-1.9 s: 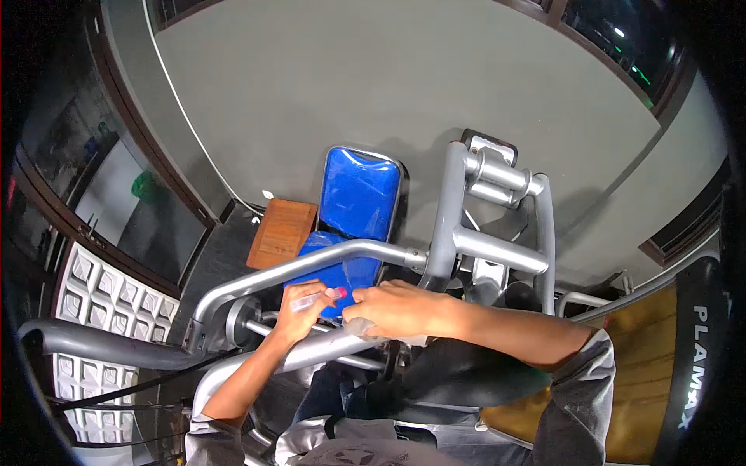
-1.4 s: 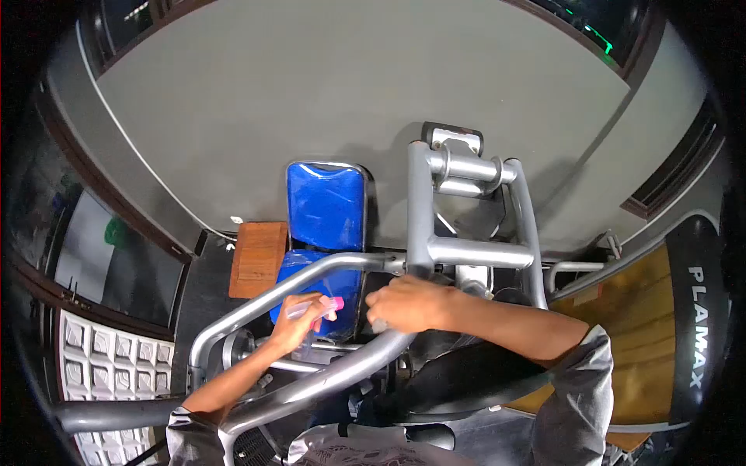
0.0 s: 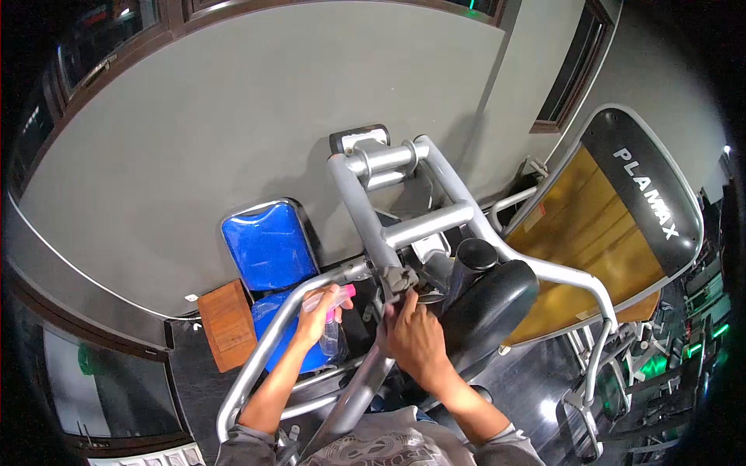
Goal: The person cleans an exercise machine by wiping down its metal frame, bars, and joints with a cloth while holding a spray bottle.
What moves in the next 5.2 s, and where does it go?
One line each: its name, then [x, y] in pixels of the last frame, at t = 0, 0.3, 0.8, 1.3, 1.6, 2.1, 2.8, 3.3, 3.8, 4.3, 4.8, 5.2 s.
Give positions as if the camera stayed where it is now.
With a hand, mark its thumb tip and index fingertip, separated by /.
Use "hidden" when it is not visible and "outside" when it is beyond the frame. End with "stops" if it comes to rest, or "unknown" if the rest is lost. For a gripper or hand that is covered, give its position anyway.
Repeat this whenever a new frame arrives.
clear spray bottle with pink nozzle: [329, 319] [328, 322] [330, 320] [325, 307] [314, 306] [313, 303] [323, 276] [327, 265] [326, 245] [320, 247] [302, 257] [298, 261]
gray cleaning cloth: [400, 284] [400, 334] [401, 277] [394, 291] [381, 300] [376, 276] [375, 250] [386, 220] [403, 181] [395, 190] [379, 205] [352, 193]
left hand: [335, 283]/[348, 298] [333, 288]/[346, 302] [335, 288]/[348, 301] [328, 275]/[344, 290] [317, 274]/[334, 288] [316, 268]/[332, 279] [322, 238]/[336, 252] [332, 219]/[344, 234] [335, 202]/[345, 222] [330, 210]/[340, 222] [311, 223]/[319, 234] [309, 225]/[316, 241]
right hand: [384, 313]/[411, 292] [376, 351]/[414, 313] [392, 285]/[411, 264] [393, 326]/[403, 289] [389, 311]/[376, 291] [386, 286]/[372, 269] [391, 260]/[384, 233] [402, 227]/[390, 202] [408, 181]/[412, 166] [396, 194]/[395, 178] [373, 208]/[378, 195] [359, 201]/[347, 184]

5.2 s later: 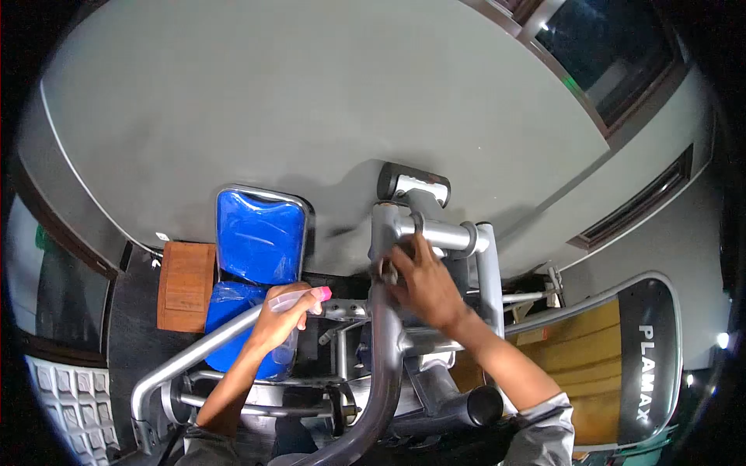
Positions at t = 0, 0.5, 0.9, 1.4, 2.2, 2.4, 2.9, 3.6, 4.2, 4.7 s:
clear spray bottle with pink nozzle: [288, 323] [265, 300] [287, 270] [305, 265] [318, 255] [318, 258] [329, 257] [354, 295] [387, 320] [371, 324]
gray cleaning cloth: [389, 268] [355, 318] [348, 296] [387, 225] [356, 189] [383, 203] [398, 217] [457, 284] [476, 322] [424, 315]
left hand: [319, 288]/[319, 304] [293, 262]/[293, 282] [304, 228]/[311, 246] [326, 225]/[334, 239] [327, 214]/[338, 227] [328, 218]/[339, 231] [341, 218]/[348, 231] [409, 276]/[385, 294] [435, 315]/[413, 330] [416, 299]/[406, 319]
right hand: [392, 281]/[390, 255] [364, 318]/[352, 304] [361, 301]/[353, 282] [386, 239]/[389, 211] [361, 200]/[364, 183] [373, 189]/[379, 191] [395, 227]/[407, 206] [459, 304]/[462, 265] [477, 332]/[478, 299] [423, 330]/[421, 301]

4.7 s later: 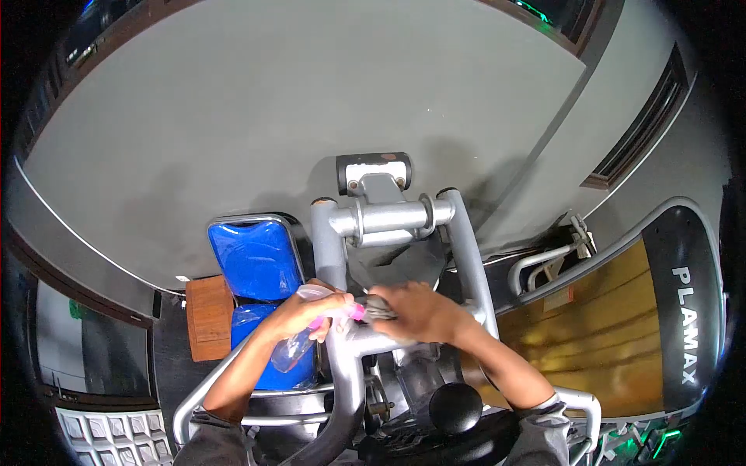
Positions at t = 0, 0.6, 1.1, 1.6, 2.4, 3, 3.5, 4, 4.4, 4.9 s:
gray cleaning cloth: [377, 309] [450, 305] [425, 318] [364, 339] [360, 334] [447, 341] [431, 361] [429, 366] [416, 386] hidden
left hand: [348, 295]/[349, 317] [338, 310]/[342, 318] [347, 317]/[344, 317] [344, 305]/[343, 312] stops
right hand: [374, 326]/[374, 294] [446, 319]/[448, 290] [426, 331]/[426, 299] [380, 356]/[362, 335] [392, 368]/[373, 366] [464, 362]/[449, 351] [440, 377]/[415, 351] [437, 382]/[411, 365] [429, 391]/[409, 392] [415, 420]/[408, 409]

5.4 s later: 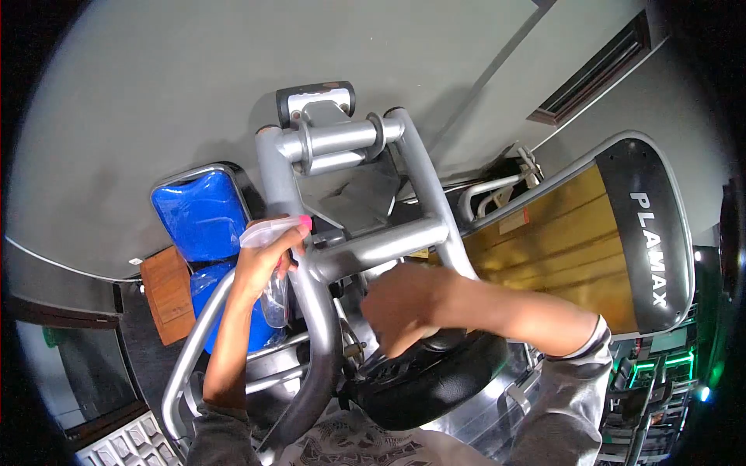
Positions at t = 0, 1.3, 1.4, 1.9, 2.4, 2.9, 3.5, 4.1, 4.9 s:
clear spray bottle with pink nozzle: [275, 268] [311, 312] [313, 311] [321, 308] [319, 307] [314, 308] [298, 273] [287, 218] [261, 199]
gray cleaning cloth: hidden [451, 300] [475, 299] [446, 321] [440, 320] [404, 286] [464, 251] [439, 199] [324, 197]
left hand: [302, 226]/[304, 235] [359, 273]/[358, 285] [361, 273]/[358, 287] [362, 274]/[351, 292] [359, 275]/[354, 287] [355, 280]/[353, 289] [352, 252]/[347, 262] [367, 189]/[329, 202] [300, 164]/[301, 192]
right hand: [398, 338]/[393, 329] [466, 321]/[450, 290] [467, 310]/[456, 290] [441, 313]/[427, 311] [443, 321]/[428, 310] [412, 289]/[414, 273] [458, 247]/[447, 228] [433, 196]/[430, 174] [331, 197]/[329, 195]

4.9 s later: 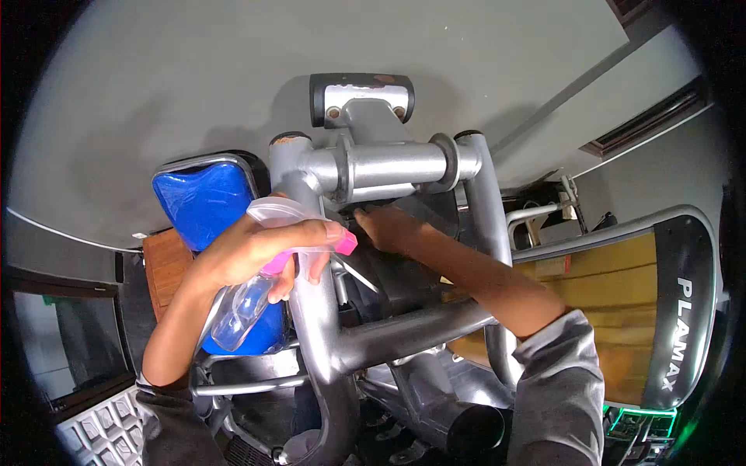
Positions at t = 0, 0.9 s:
gray cleaning cloth: [356, 221] [375, 252]
left hand: [335, 224]/[331, 258] [319, 229]/[311, 268]
right hand: [365, 224]/[362, 218] [388, 255]/[383, 242]

